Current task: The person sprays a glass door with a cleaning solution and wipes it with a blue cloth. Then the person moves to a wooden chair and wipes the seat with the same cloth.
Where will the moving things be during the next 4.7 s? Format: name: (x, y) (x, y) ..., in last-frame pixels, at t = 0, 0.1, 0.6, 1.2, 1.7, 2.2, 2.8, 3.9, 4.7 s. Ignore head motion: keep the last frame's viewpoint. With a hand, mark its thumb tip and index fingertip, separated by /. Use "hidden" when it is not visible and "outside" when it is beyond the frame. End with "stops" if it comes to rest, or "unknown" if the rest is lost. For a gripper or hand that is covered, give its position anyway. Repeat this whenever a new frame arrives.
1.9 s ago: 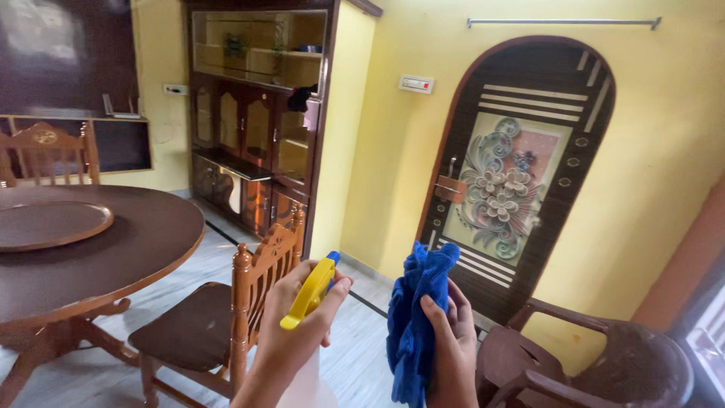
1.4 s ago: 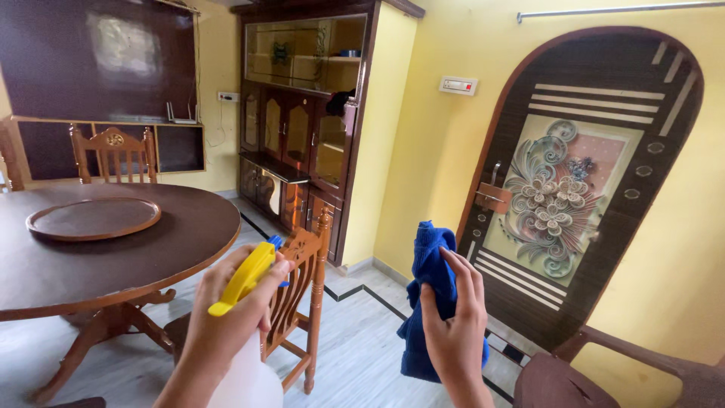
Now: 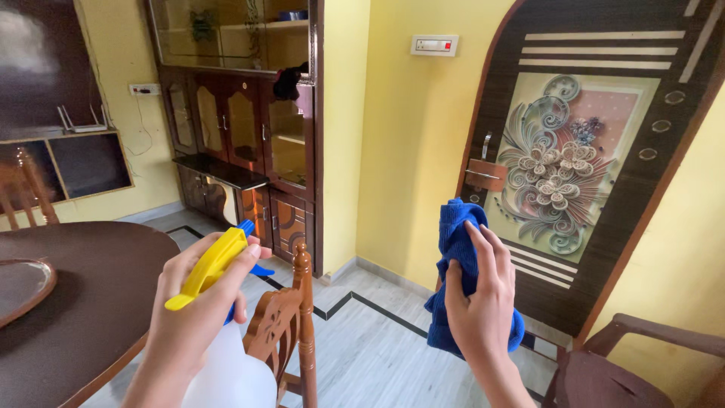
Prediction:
white spray bottle with yellow and blue trigger head: (221, 334) (247, 312) (361, 212) (399, 188) (404, 155) (420, 151) (441, 141) (453, 142) (462, 141)
blue cloth: (464, 278) (467, 267) (512, 203) (515, 185) (505, 167) (507, 169) (509, 174) (487, 202) (483, 196)
left hand: (256, 241)/(261, 252) (277, 229)/(280, 240) (375, 164)/(372, 169) (410, 158)/(409, 162) (415, 133)/(415, 137) (431, 132)/(430, 136) (449, 124)/(448, 126) (461, 130)/(460, 134) (471, 130)/(471, 132)
right hand: (457, 261)/(472, 222) (461, 251)/(476, 215) (507, 193)/(521, 167) (513, 177)/(523, 158) (505, 162)/(513, 145) (507, 164)/(515, 152) (511, 169)/(515, 158) (487, 190)/(491, 188) (484, 185)/(487, 187)

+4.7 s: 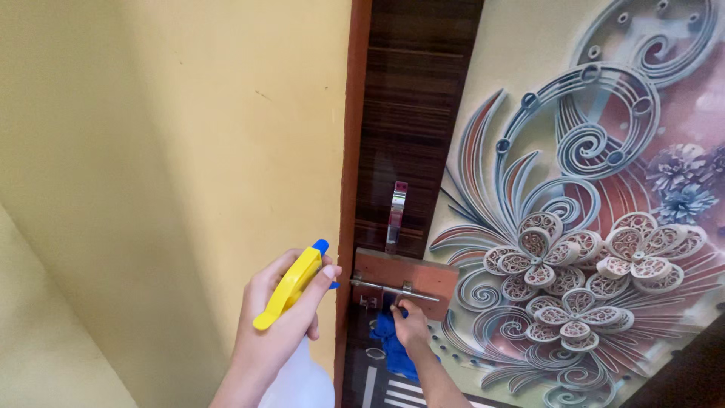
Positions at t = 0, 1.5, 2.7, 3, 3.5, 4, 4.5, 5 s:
white spray bottle with yellow and blue trigger head: (294, 351) (416, 288) (572, 209) (574, 214) (590, 191) (638, 190) (698, 184) outside
blue cloth: (394, 342) (621, 256) outside outside (661, 60) (715, 74) outside outside
left hand: (330, 269)/(332, 270) (459, 220)/(455, 226) (629, 110)/(611, 138) (629, 120)/(612, 147) (645, 93)/(625, 113) (692, 91)/(666, 115) outside outside
right hand: (393, 307)/(399, 307) (682, 268)/(641, 229) outside outside (601, 61)/(651, 6) (642, 93)/(677, 37) outside outside

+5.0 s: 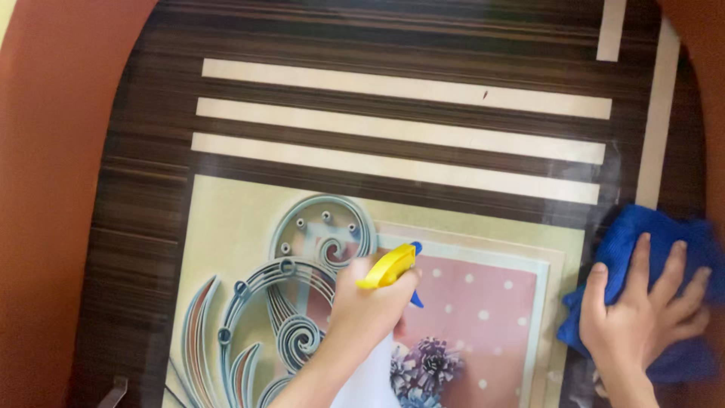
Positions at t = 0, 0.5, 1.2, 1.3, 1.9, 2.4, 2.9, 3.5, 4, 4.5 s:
white spray bottle with yellow and blue trigger head: (376, 346) (379, 320) (334, 327) (317, 328) (174, 339) (123, 353) (166, 378) (243, 396) outside outside
blue cloth: (646, 295) (646, 285) (540, 246) (513, 240) (353, 215) (290, 226) (363, 243) (504, 265) (527, 299) (550, 332)
left hand: (415, 271)/(414, 277) (414, 245)/(414, 261) (374, 256)/(375, 268) (357, 255)/(360, 265) (223, 252)/(225, 262) (180, 260)/(187, 270) (221, 281)/(224, 294) (293, 302)/(295, 314) (335, 334)/(333, 351) (337, 348)/(335, 360)
right hand: (598, 271)/(645, 241) (596, 272)/(644, 242) (489, 236)/(517, 198) (462, 231)/(486, 192) (304, 218)/(320, 176) (245, 239)/(251, 193) (317, 248)/(327, 205) (478, 263)/(502, 235) unknown

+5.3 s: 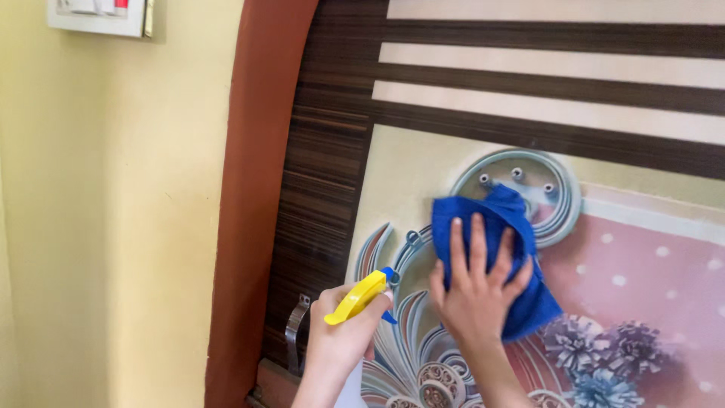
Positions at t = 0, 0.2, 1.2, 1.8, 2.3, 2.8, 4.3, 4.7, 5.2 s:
white spray bottle with yellow and blue trigger head: (351, 368) (325, 372) outside outside outside outside outside outside outside
blue cloth: (489, 261) (448, 250) (539, 294) outside outside outside outside outside outside
left hand: (387, 295)/(384, 305) (363, 292)/(361, 295) (422, 336)/(419, 350) (533, 371)/(525, 396) outside outside outside outside outside
right hand: (442, 262)/(458, 222) (408, 257)/(420, 216) (486, 295)/(504, 254) (653, 345)/(699, 305) outside outside outside/(604, 385) outside outside

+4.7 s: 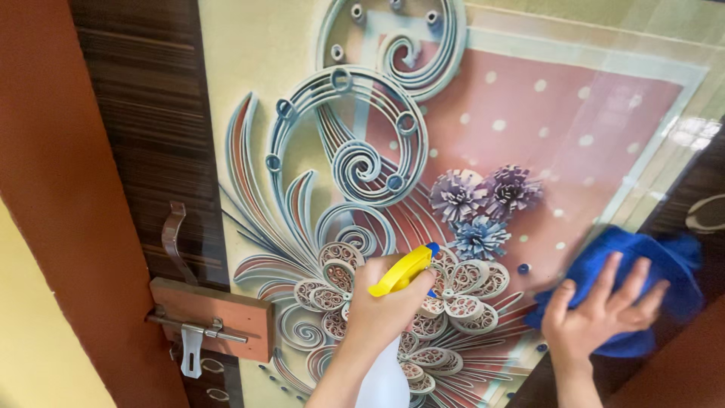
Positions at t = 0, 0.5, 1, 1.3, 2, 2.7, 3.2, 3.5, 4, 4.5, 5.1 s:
white spray bottle with yellow and blue trigger head: (385, 342) (396, 346) (383, 345) (365, 341) (354, 332) (425, 286) (415, 203) (383, 173) (279, 163) (148, 164) (116, 176)
blue cloth: (621, 292) (648, 308) (558, 280) (491, 267) (513, 248) outside outside outside (442, 19) (267, 33) (197, 56)
left hand: (432, 272)/(429, 281) (438, 276)/(435, 281) (427, 274)/(423, 287) (406, 271)/(407, 279) (397, 260)/(399, 269) (471, 233)/(465, 248) (470, 125)/(463, 139) (424, 79)/(425, 104) (316, 72)/(321, 91) (181, 66)/(188, 87) (143, 77)/(159, 95)
right hand: (573, 279)/(618, 253) (606, 287)/(662, 272) (503, 271)/(545, 245) (444, 264)/(468, 234) (466, 253)/(488, 218) (670, 229)/outside outside (667, 20)/outside (380, 44)/outside (215, 64)/outside (193, 130)/(137, 37)

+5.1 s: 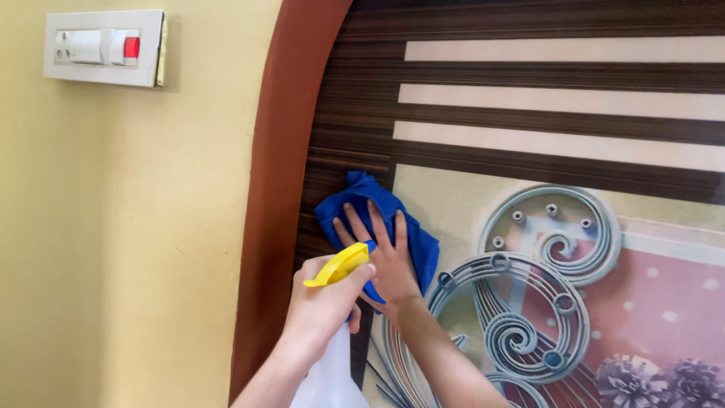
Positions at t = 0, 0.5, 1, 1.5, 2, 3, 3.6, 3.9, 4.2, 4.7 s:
white spray bottle with yellow and blue trigger head: (334, 338) (363, 354) (474, 368) (589, 391) outside outside outside outside outside outside
blue cloth: (376, 236) (449, 243) (625, 241) outside outside outside (627, 360) (559, 360) (637, 397) outside
left hand: (368, 265)/(367, 273) (399, 278)/(399, 285) (520, 292)/(514, 306) (646, 311)/(628, 323) (692, 336)/(661, 338) outside outside outside outside outside
right hand: (362, 289)/(341, 225) (410, 268)/(406, 220) (562, 255)/(573, 204) outside outside outside (562, 348)/(582, 308) (510, 368)/(514, 328) (575, 395)/(584, 353) outside

